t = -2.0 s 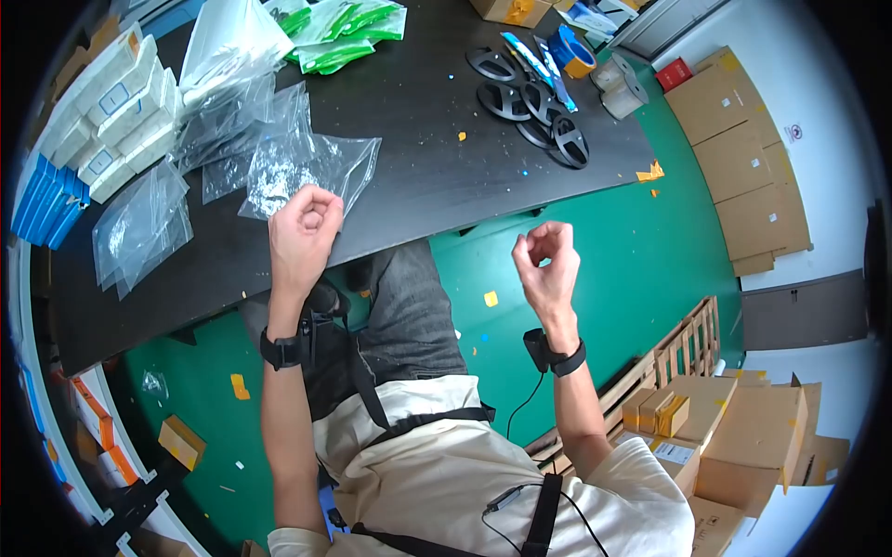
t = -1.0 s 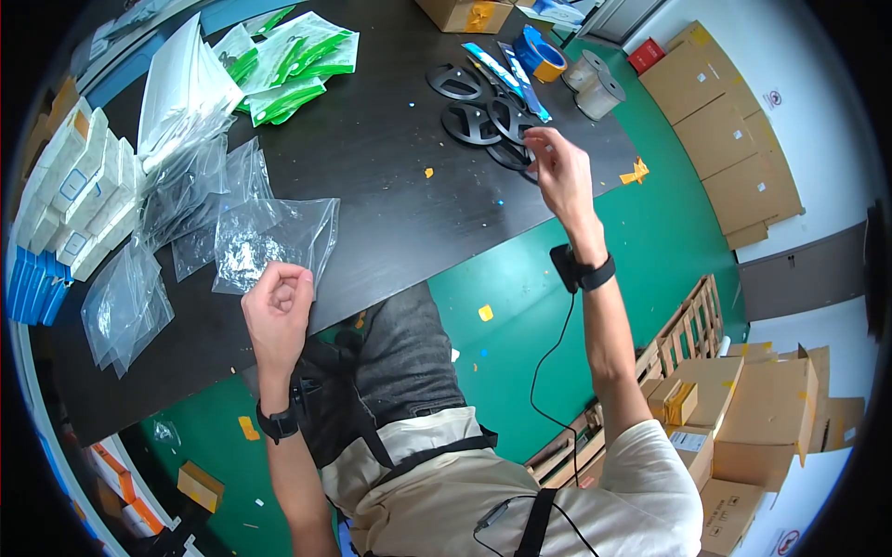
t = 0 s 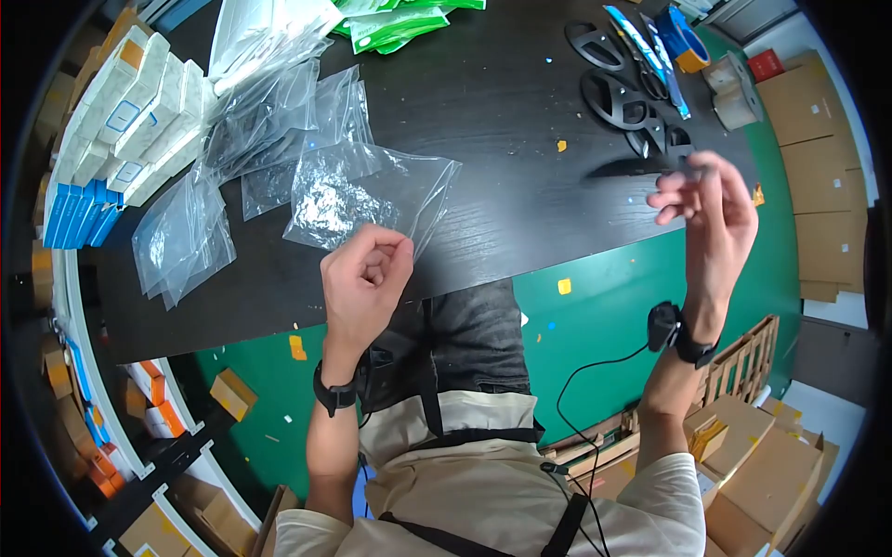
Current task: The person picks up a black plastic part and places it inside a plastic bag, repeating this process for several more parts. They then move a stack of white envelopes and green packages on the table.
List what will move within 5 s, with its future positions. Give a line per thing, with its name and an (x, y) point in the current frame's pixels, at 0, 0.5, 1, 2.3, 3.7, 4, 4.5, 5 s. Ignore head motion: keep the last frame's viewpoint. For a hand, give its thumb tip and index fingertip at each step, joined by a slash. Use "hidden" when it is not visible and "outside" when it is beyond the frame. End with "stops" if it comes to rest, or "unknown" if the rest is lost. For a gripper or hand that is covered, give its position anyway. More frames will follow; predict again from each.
black plastic wheel: (638, 167) (498, 264) (472, 286) (440, 290) (431, 278) (431, 276) (418, 286) (413, 294)
clear plastic bag: (369, 199) (376, 221) (371, 234) (367, 250) (416, 245) (421, 249) (417, 284) (421, 302)
left hand: (406, 247)/(399, 253) (418, 282)/(416, 288) (415, 316)/(417, 316) (433, 346)/(431, 329) (393, 319)/(371, 277) (402, 316)/(390, 283) (444, 358)/(455, 367) (427, 356)/(442, 349)
right hand: (704, 174)/(680, 157) (546, 297)/(546, 284) (516, 312)/(511, 298) (458, 343)/(504, 258) (451, 336)/(482, 262) (450, 338)/(472, 300) (447, 332)/(488, 271) (453, 335)/(461, 305)

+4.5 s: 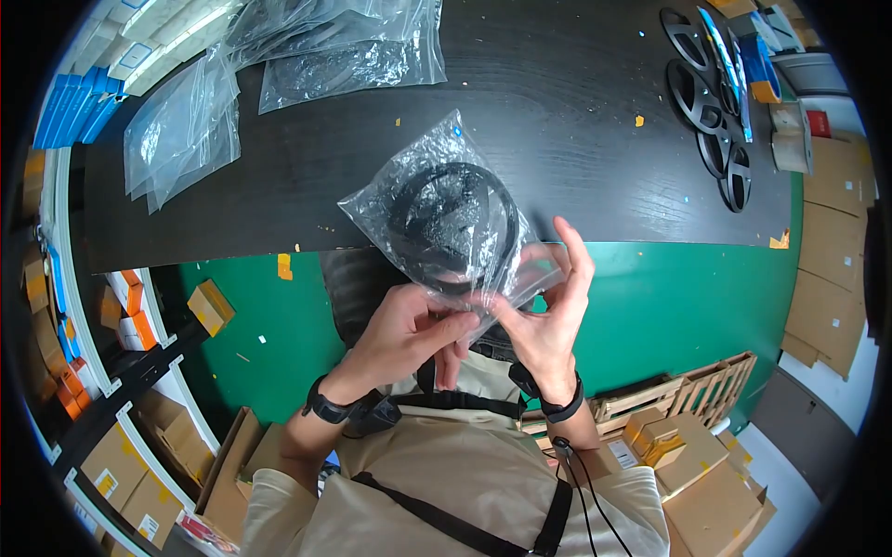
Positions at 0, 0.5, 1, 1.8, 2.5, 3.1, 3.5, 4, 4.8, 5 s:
black plastic wheel: (453, 227) (444, 234) (437, 237) (253, 10) (259, 5) stops
clear plastic bag: (446, 223) (447, 245) (441, 251) (298, 1) stops
black plastic wheel: (693, 96) (693, 96) (693, 96) (693, 96) (693, 96) (694, 102) (710, 111) (633, 177) (496, 271) (491, 256)
clear plastic bag: (184, 128) (184, 128) (184, 128) (184, 128) (188, 131) (330, 176) (372, 161) (371, 159) (391, 159) (363, 169)
left hand: (473, 318)/(480, 330) (452, 311)/(467, 305) (410, 287)/(422, 282) (151, 83)/(175, 78) (181, 112)/(169, 119) (386, 234)/(371, 235) (432, 202)/(412, 203) (433, 194)/(416, 196) (448, 236)/(431, 243) (437, 259)/(427, 266)
right hand: (479, 288)/(544, 230) (485, 293)/(506, 261) (494, 296)/(505, 276) (556, 275)/(564, 275) (681, 218)/(685, 213) (691, 129)/(698, 116) (725, 117)/(715, 111) (681, 209)/(668, 200) (522, 315)/(535, 299) (515, 307)/(524, 294)

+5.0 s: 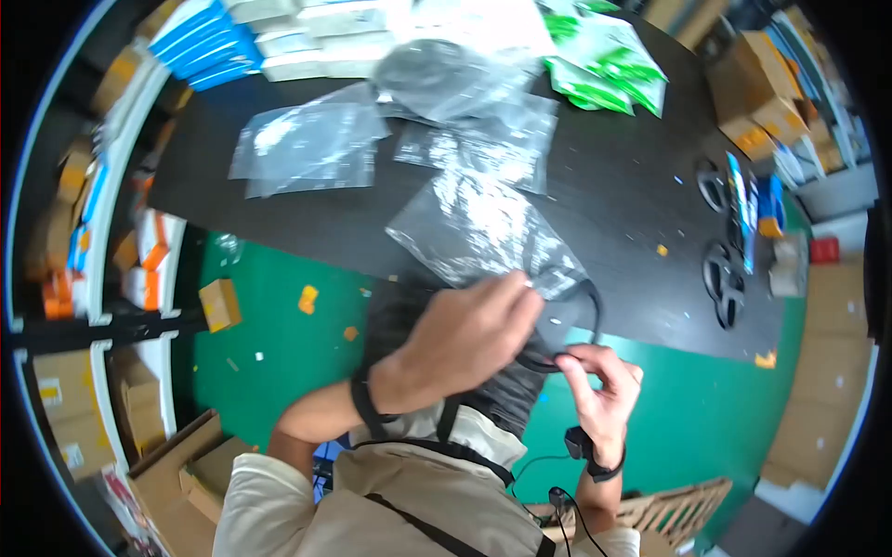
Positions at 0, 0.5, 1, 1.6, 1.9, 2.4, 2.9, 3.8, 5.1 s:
black plastic wheel: (552, 322) (548, 301) (543, 297) (572, 286) (561, 291) (548, 296) (539, 310) (536, 299) (546, 310)
clear plastic bag: (484, 237) (477, 247) (488, 256) (506, 206) (500, 218) (503, 210) (516, 218) (538, 244) (542, 265)
left hand: (522, 313)/(516, 315) (528, 339)/(525, 328) (530, 337)/(535, 305) (508, 297)/(510, 285) (506, 272)/(517, 264) (514, 294)/(516, 259) (495, 305)/(508, 265) (520, 285)/(529, 285) (534, 318)/(540, 315)
right hand: (556, 364)/(565, 355) (549, 350)/(558, 346) (547, 345)/(559, 329) (560, 340)/(573, 323) (549, 348)/(562, 331) (536, 361)/(585, 309) (525, 373)/(587, 304) (529, 366)/(574, 324) (581, 319)/(592, 317)

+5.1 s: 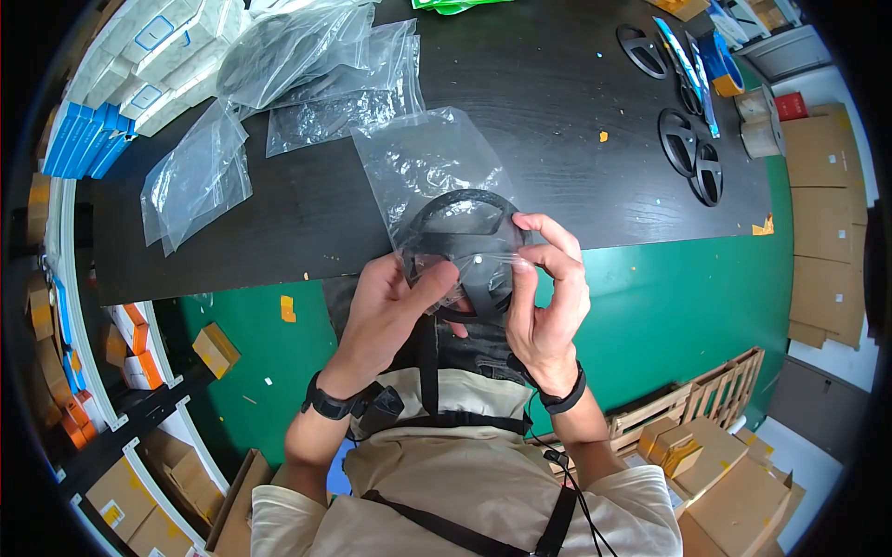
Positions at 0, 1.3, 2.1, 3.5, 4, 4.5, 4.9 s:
black plastic wheel: (466, 255) (474, 205) (465, 271) (255, 64) stops
clear plastic bag: (445, 205) (462, 180) (471, 297) (272, 74) stops
black plastic wheel: (707, 174) (707, 174) (707, 174) (707, 174) (709, 174) (717, 166) (580, 230)
clear plastic bag: (197, 177) (197, 177) (197, 177) (197, 177) (356, 222) (370, 215) (374, 214)
left hand: (450, 270)/(463, 262) (464, 270)/(479, 285) (436, 302)/(457, 298) (177, 170)/(174, 165) (358, 286)/(369, 269) (453, 269)/(425, 251) (445, 259)/(420, 252)
right hand: (513, 251)/(522, 248) (479, 278)/(513, 248) (502, 311)/(518, 288) (566, 257)/(561, 245) (722, 191)/(730, 191) (724, 190)/(732, 182) (620, 260)/(618, 228)

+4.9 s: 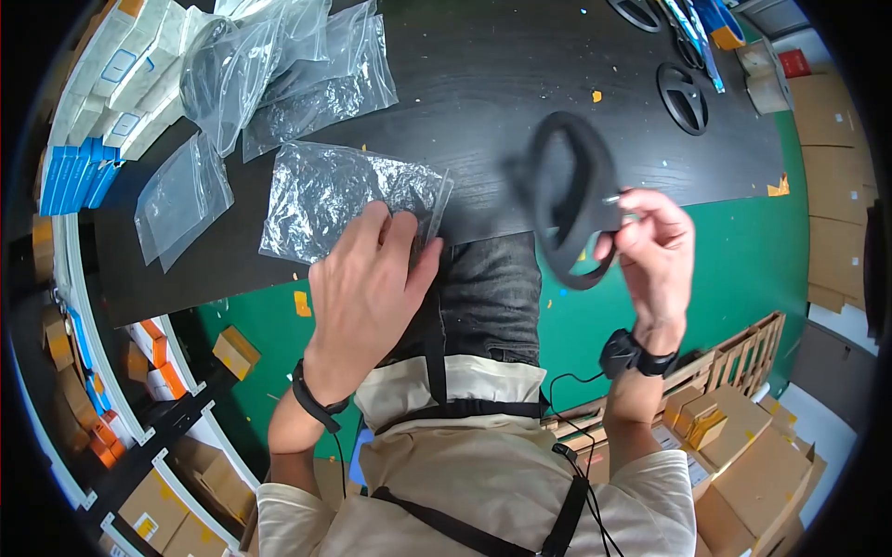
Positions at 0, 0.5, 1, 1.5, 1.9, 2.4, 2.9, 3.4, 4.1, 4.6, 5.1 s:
black plastic wheel: (574, 201) (507, 223) (461, 250) (456, 237) (463, 230) (463, 252) (464, 261) (473, 249) (494, 222) (493, 219) (483, 219)
clear plastic bag: (354, 205) (347, 210) (361, 193) (369, 183) (397, 181) (441, 160) (462, 162) (457, 167) (441, 167) (467, 155) (446, 140)
left hand: (430, 245)/(401, 240) (410, 226)/(397, 233) (418, 239)/(412, 244) (426, 240)/(411, 246) (390, 259)/(388, 257) (420, 267)/(393, 236) (378, 239)/(383, 227) (390, 251)/(391, 245) (447, 287)/(437, 281) (457, 277)/(438, 258) (445, 251)/(440, 249)
right hand: (623, 232)/(618, 196) (551, 257)/(552, 225) (496, 289)/(498, 259) (487, 277)/(490, 247) (499, 276)/(505, 244) (475, 311)/(540, 201) (474, 317)/(547, 195) (478, 310)/(539, 208) (491, 279)/(563, 192) (493, 274)/(565, 195) (481, 275)/(561, 196)

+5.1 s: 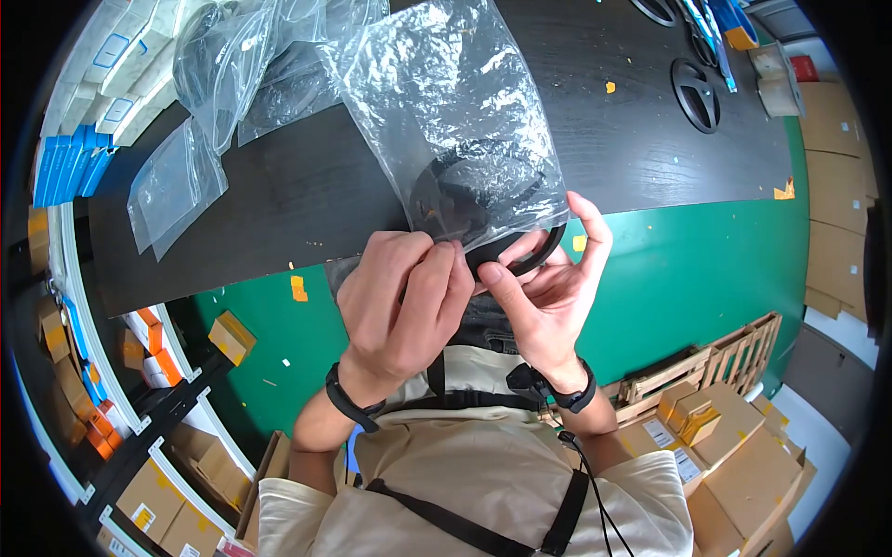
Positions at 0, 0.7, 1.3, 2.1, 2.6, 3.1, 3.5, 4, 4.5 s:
black plastic wheel: (491, 210) (493, 192) (474, 194) (428, 18) (384, 24) (393, 29) stops
clear plastic bag: (453, 125) (429, 145) (444, 170) (447, 36) (383, 35) (397, 51) stops
black plastic wheel: (694, 96) (694, 96) (694, 96) (694, 96) (694, 96) (694, 96) (697, 95) (698, 102) (448, 262)
clear plastic bag: (177, 187) (177, 187) (177, 187) (177, 187) (177, 187) (178, 179) (181, 194) (330, 176) (329, 171)
left hand: (450, 244)/(446, 242) (480, 284)/(489, 282) (490, 302)/(513, 266) (431, 304)/(464, 281) (236, 245)/(232, 223) (181, 185)/(174, 192) (164, 254)/(161, 262) (369, 260)/(361, 262) (360, 258)/(353, 254)
right hand: (487, 269)/(574, 189) (508, 267)/(589, 188) (503, 275)/(590, 181) (452, 36)/(490, 8) (360, 63)/(380, 8) (629, 132)/(623, 92) (715, 125)/(725, 116) (706, 137)/(699, 121) (498, 289)/(497, 260)

